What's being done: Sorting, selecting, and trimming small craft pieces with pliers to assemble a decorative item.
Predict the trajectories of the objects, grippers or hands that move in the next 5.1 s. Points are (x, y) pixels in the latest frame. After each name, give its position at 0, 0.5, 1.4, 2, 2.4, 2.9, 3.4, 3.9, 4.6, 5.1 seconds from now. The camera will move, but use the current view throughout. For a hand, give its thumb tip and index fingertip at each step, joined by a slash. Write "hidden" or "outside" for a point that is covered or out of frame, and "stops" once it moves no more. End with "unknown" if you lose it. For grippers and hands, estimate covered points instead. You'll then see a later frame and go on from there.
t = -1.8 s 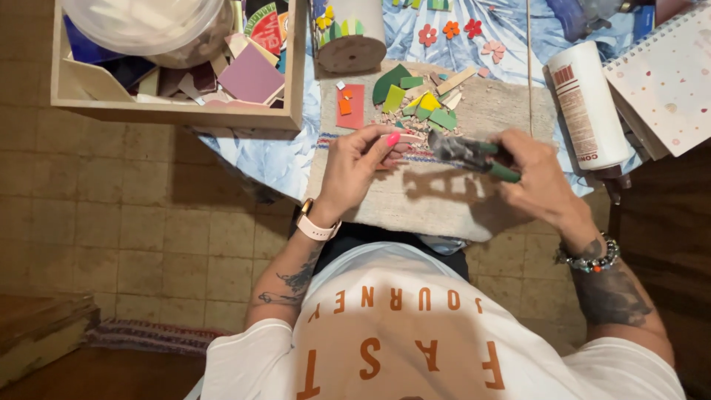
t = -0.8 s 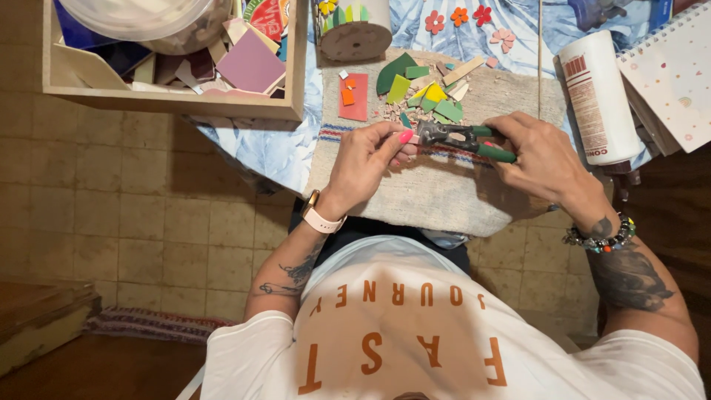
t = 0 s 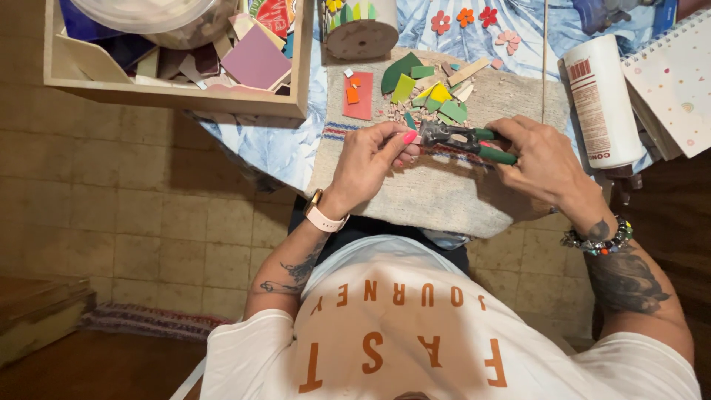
green-handled tile nippers: (463, 140) (466, 139) (481, 123) (455, 117) (452, 120) (464, 142) (451, 147) (450, 148) (453, 148) (457, 145)
small pink tile piece: (418, 139) (417, 133) (409, 136) hidden hidden hidden (407, 136) (406, 138) (412, 137) (414, 125)
left hand: (412, 134)/(418, 137) (408, 128)/(415, 109) (402, 134)/(422, 114) (394, 148)/(400, 118) (429, 156)/(427, 147) (394, 126)/(398, 148) (396, 124)/(402, 149) (397, 130)/(404, 150) (403, 137)/(408, 147) (399, 127)/(403, 143)
right hand: (497, 155)/(487, 132) (501, 156)/(486, 135) (461, 154)/(475, 129) (432, 148)/(441, 128) (434, 154)/(437, 129) (480, 168)/(476, 136) (468, 173)/(467, 141) (466, 169)/(470, 148) (469, 170)/(471, 148) (474, 165)/(478, 148)

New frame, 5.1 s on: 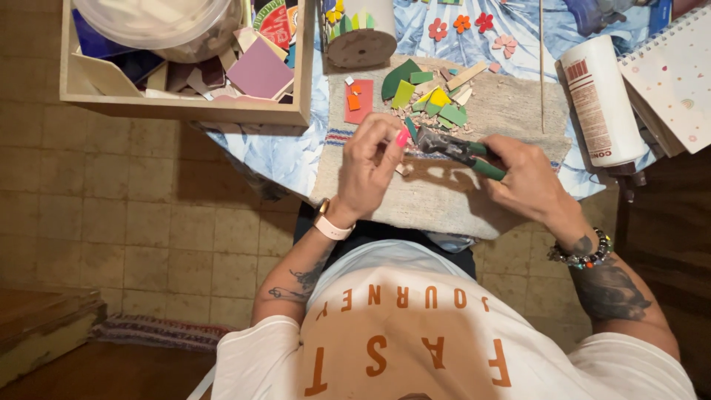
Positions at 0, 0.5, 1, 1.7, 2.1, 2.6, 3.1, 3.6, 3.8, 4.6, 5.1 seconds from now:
green-handled tile nippers: (457, 150) (464, 125) (457, 116) (454, 123) (454, 121) (451, 133) (449, 141) (450, 145) stops
small pink tile piece: (412, 131) (414, 118) (408, 110) (410, 114) (409, 111) (415, 121) hidden hidden hidden (415, 141) (416, 141)
left hand: (397, 134)/(403, 149) (406, 111)/(406, 105) (397, 107)/(403, 94) (402, 116)/(411, 101) (394, 111)/(399, 96) (411, 124)/(410, 131) (406, 133)/(407, 141) (404, 137)/(407, 146) (405, 137)/(408, 148) (406, 139)/(412, 144) (411, 138)/(415, 142)
right hand: (474, 169)/(478, 152) (478, 157)/(484, 123) (477, 139)/(473, 107) (470, 132)/(474, 107) (470, 130)/(472, 115) (469, 146)/(469, 127) (469, 153)/(470, 136) (470, 159)/(470, 143) stops

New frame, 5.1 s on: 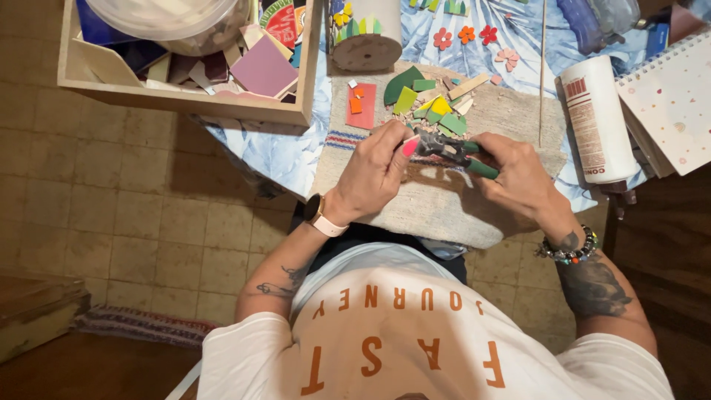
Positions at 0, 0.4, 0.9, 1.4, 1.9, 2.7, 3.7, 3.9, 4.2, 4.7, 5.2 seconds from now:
left hand: (412, 143)/(415, 147) (410, 139)/(413, 151) (409, 142)/(411, 152) (413, 142)/(416, 140) (406, 137)/(411, 145) (401, 139)/(404, 154) (401, 139)/(402, 156) (401, 141)/(403, 157) (399, 146)/(418, 138) (401, 151)/(420, 140) (404, 151)/(425, 144)
right hand: (470, 171)/(468, 148) (471, 171)/(470, 145) (471, 168)/(471, 143) (469, 165)/(468, 148) (468, 169)/(461, 146) (463, 167)/(460, 141) (461, 169)/(458, 150) (463, 169)/(460, 154) (467, 174)/(466, 148) (468, 174)/(464, 152) (465, 179)/(465, 164)

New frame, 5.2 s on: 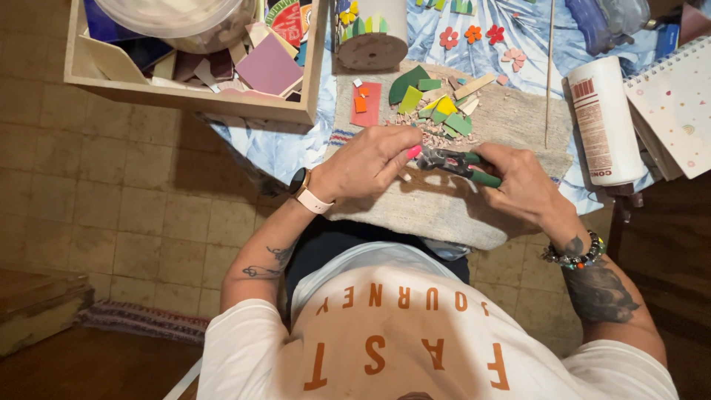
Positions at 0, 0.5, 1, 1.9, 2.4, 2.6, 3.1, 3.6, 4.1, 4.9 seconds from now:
green-handled tile nippers: (457, 163) (458, 164) (462, 159) (460, 161) (461, 163) (464, 164) (465, 162) (468, 158) (504, 149) (479, 153)
left hand: (411, 150)/(432, 143) (413, 150)/(428, 150) (419, 140)/(429, 138) (416, 146)/(420, 153) (416, 141)/(416, 157) (417, 142)/(417, 156) (418, 139)/(419, 153) (419, 139)/(420, 152) (405, 128)/(406, 120) (406, 128)/(421, 123)
right hand: (472, 178)/(471, 163) (474, 178)/(471, 153) (474, 179)/(473, 161) (477, 177)/(474, 158) (474, 178)/(477, 162) (476, 177)/(479, 165) (476, 176)/(478, 153) (480, 174)/(482, 162) (469, 166)/(462, 157) (439, 164)/(447, 153)

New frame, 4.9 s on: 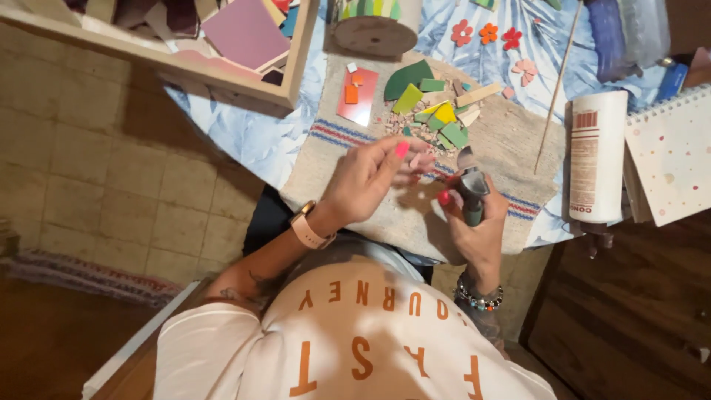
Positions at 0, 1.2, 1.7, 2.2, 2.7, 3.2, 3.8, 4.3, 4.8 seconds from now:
green-handled tile nippers: (472, 189) (497, 205) (455, 197) (448, 195) (448, 195) (448, 194) (448, 193) (461, 194) (462, 194)
left hand: (399, 150)/(416, 143) (441, 190)/(441, 205) (412, 167)/(411, 181) (403, 166)/(401, 181) (406, 174)/(403, 185) (406, 177)/(401, 186) (402, 175)/(396, 186) (402, 169)/(412, 169) (407, 171)/(430, 164)
right hand: (427, 192)/(438, 180) (437, 207)/(461, 195) (456, 223)/(466, 196) (450, 225)/(457, 190) (452, 218)/(462, 188) (453, 219)/(461, 187) (455, 216)/(456, 188) (467, 216)/(473, 193) (471, 211)/(477, 189)

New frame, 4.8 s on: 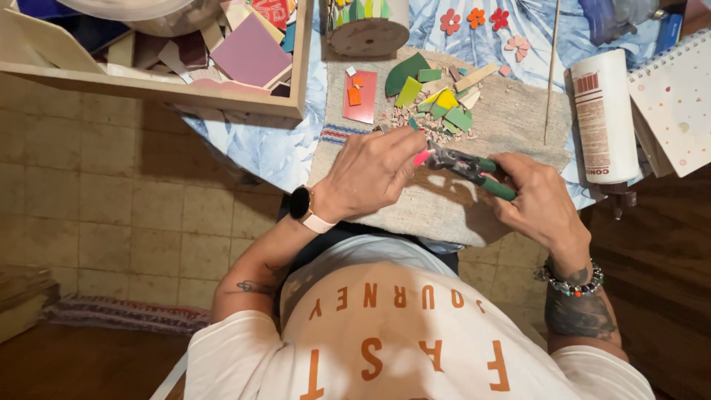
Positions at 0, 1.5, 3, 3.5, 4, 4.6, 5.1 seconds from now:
green-handled tile nippers: (470, 169) (465, 170) (465, 175) (464, 174) (462, 178) (489, 160) (489, 167)
left hand: (412, 150)/(434, 142) (413, 157)/(420, 160) (413, 162)/(425, 162) (413, 165)/(421, 164) (413, 164)/(421, 163) (421, 166)/(422, 175) (423, 173)/(433, 175)
right hand: (482, 184)/(484, 162) (475, 184)/(479, 164) (474, 188)/(478, 169) (473, 185)/(477, 164) (474, 191)/(476, 177) (460, 187)/(471, 161) (428, 180)/(447, 168)

